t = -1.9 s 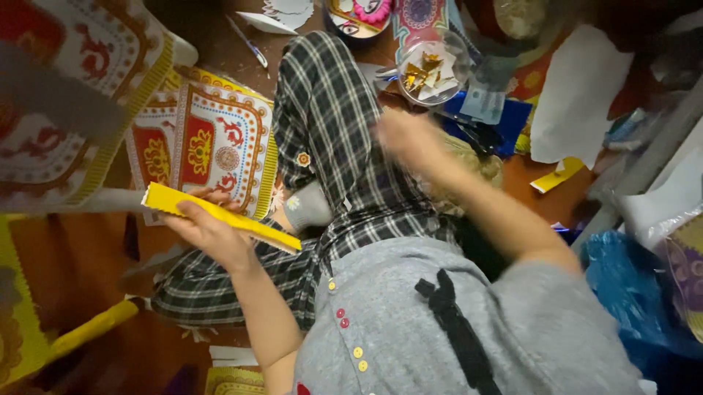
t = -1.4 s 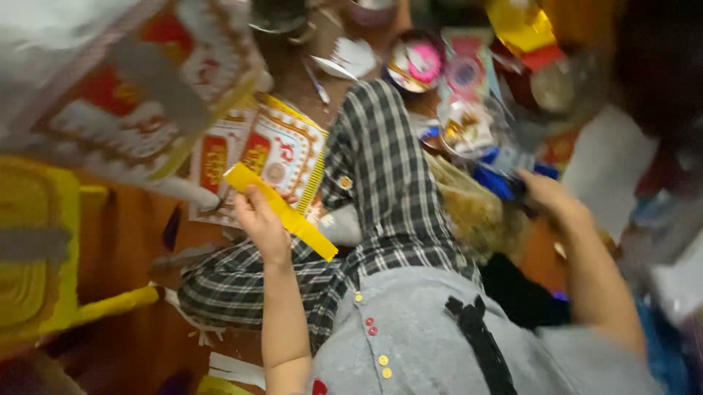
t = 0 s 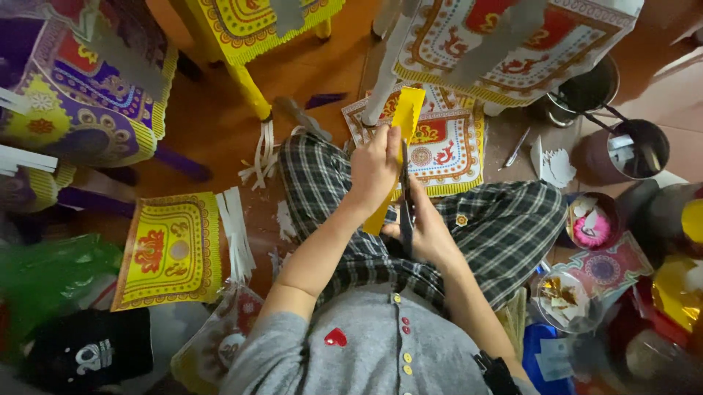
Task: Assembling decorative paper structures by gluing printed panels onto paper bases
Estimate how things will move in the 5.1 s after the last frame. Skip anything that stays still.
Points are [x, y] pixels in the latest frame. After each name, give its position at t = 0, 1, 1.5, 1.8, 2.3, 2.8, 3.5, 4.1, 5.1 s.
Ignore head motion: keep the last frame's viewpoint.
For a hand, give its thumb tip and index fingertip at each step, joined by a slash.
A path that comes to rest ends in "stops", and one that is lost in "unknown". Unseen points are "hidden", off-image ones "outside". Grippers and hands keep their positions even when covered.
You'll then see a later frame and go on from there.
yellow fringed paper strip: [400, 148] [402, 124] [399, 117] [381, 131] [384, 138] [390, 139] [393, 132] [387, 151] [452, 167]
black scissors: [405, 203] [406, 200] [401, 188] [391, 193] [379, 199] [389, 188] [397, 180] [406, 211] hidden
left hand: [400, 132]/[397, 133] [395, 134]/[394, 133] [390, 135]/[391, 129] [384, 134]/[383, 130] [378, 143]/[384, 150] [381, 144]/[385, 141] [385, 132]/[389, 136] [394, 124]/[397, 120] [432, 200]/[437, 191]
right hand: [377, 227]/[403, 169] [379, 221]/[402, 170] [376, 215]/[395, 170] [379, 217]/[393, 182] [373, 222]/[384, 186] [378, 214]/[391, 178] [377, 214]/[392, 175] [396, 244]/[411, 195] [446, 175]/[455, 161]

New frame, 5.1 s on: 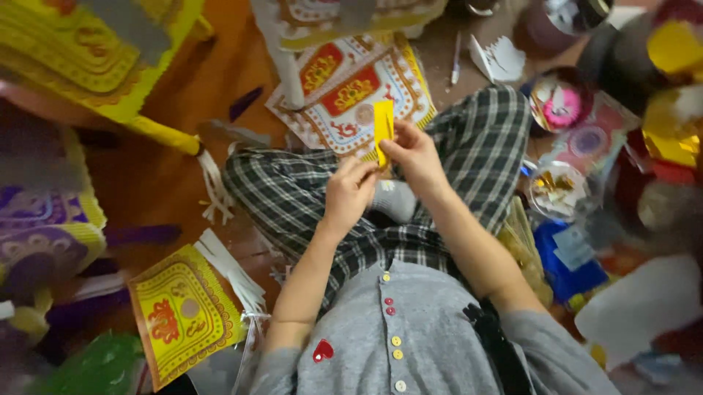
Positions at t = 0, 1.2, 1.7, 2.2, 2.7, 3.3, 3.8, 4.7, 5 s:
yellow fringed paper strip: [383, 132] [371, 161] [367, 172] [363, 154] [369, 160] [361, 164] [351, 159] [401, 107] [380, 129]
left hand: [379, 175]/[378, 164] [362, 164]/[364, 151] [356, 162]/[354, 158] [367, 167]/[365, 161] [371, 173]/[363, 154] [370, 172]/[355, 151] [361, 172]/[346, 147] [275, 250]/[260, 244] [388, 147]/[374, 108]
right hand: [382, 142]/[386, 121] [371, 160]/[375, 151] [383, 153]/[384, 151] [359, 170]/[364, 150] [368, 159]/[372, 158] [372, 157]/[375, 153] [349, 165]/[358, 160] [405, 105]/[413, 107] [385, 123]/[389, 127]

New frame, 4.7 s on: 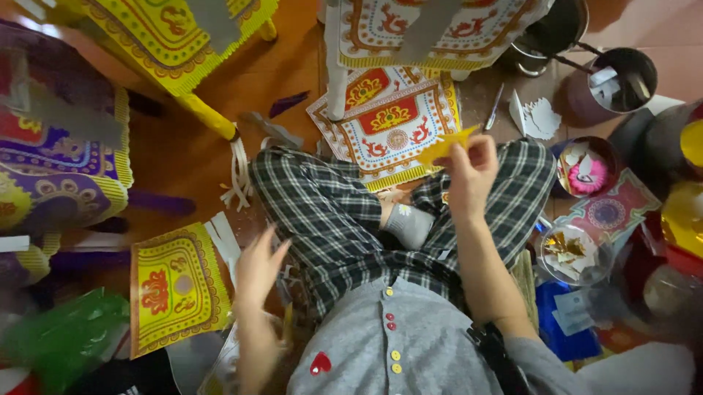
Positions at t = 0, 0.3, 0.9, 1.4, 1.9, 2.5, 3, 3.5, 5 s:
yellow fringed paper strip: [448, 145] [421, 160] [406, 130] [403, 123] [398, 118] [398, 125] [399, 127] [399, 127] [391, 128]
thin dark glue brush: [585, 47] [585, 47] [604, 25] [536, 48] [528, 103] [407, 128] [407, 104] [396, 161] [391, 90]
left hand: [292, 250]/[279, 241] [423, 179]/[420, 140] [396, 150]/[397, 147] [398, 150]/[394, 145] [393, 156]/[387, 149] [390, 165]/[386, 157] [389, 166]/[388, 157] [390, 161]/[387, 158] [385, 158]/[386, 158]
right hand: [452, 144]/[459, 148] [427, 156]/[430, 160] [552, 59]/[553, 49] [515, 76]/[516, 72] [511, 142]/[505, 126] [427, 171]/[420, 150] [428, 150]/[420, 132] [418, 210]/[411, 194] [409, 135]/[403, 117]

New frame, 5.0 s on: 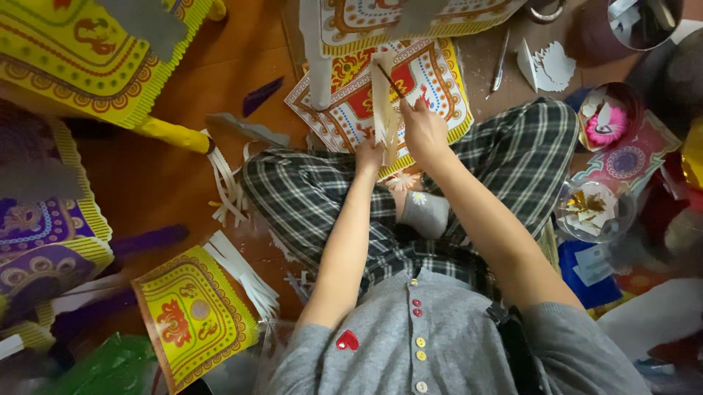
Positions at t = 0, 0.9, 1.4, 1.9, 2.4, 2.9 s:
yellow fringed paper strip: [383, 104] [373, 94] [376, 97] [386, 103] [396, 147] [367, 131]
thin dark glue brush: [393, 86] [399, 145] [411, 170] [581, 40] outside outside
left hand: [383, 141]/[382, 138] [391, 137]/[389, 130] [380, 129]/[381, 126] [388, 133]/[384, 123] [392, 131]/[392, 128] [352, 126]/[368, 133]
right hand: [413, 123]/[403, 102] [424, 180]/[412, 159] [436, 210]/[427, 196] [579, 78]/[577, 60] [404, 193]/[407, 167] [391, 144]/[388, 150]

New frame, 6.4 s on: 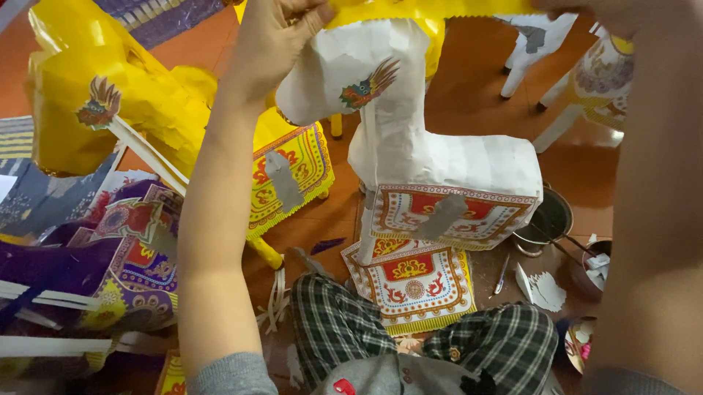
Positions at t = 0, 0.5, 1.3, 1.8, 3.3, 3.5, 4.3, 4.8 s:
yellow fringed paper strip: [423, 9] [417, 19] [426, 27] [428, 24] hidden hidden hidden hidden
white paper horse: [434, 170] [434, 170] [434, 170] [434, 170] [434, 170] [434, 170] [438, 163] [484, 174]
right hand: [552, 7]/[552, 1] [491, 56]/[492, 52] [428, 96]/[433, 93] [425, 100]/[424, 95] [454, 161]/[458, 147] [431, 210]/[427, 201] [358, 234]/[358, 240] [385, 162]/[403, 177]

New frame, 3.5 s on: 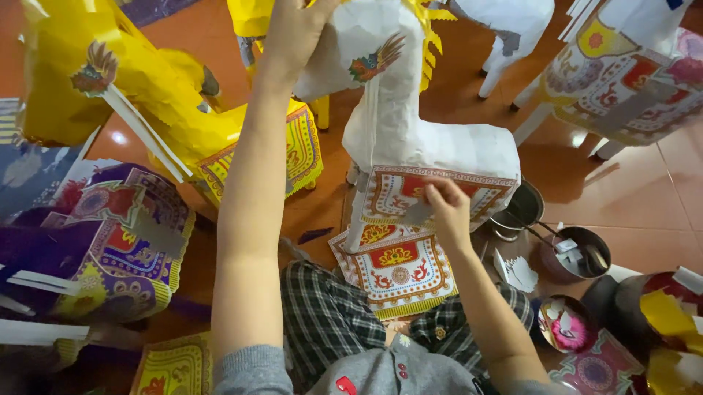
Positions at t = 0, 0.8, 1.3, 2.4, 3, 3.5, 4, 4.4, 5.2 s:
thin dark glue brush: [546, 227] [546, 227] [546, 227] [546, 227] [546, 227] [535, 224] [483, 221] [508, 202] [518, 128]
white paper horse: [423, 148] [424, 149] [467, 159] [418, 174] [401, 176] [399, 174] [396, 161] [407, 156] [405, 161]
right hand: [427, 188]/[424, 179] [354, 216]/[353, 221] [379, 147]/[396, 163] [460, 195]/[459, 181] [478, 175]/[473, 165] [522, 227]/[521, 226] [481, 242]/[482, 235] [509, 219]/[508, 211] [507, 177]/[501, 161]

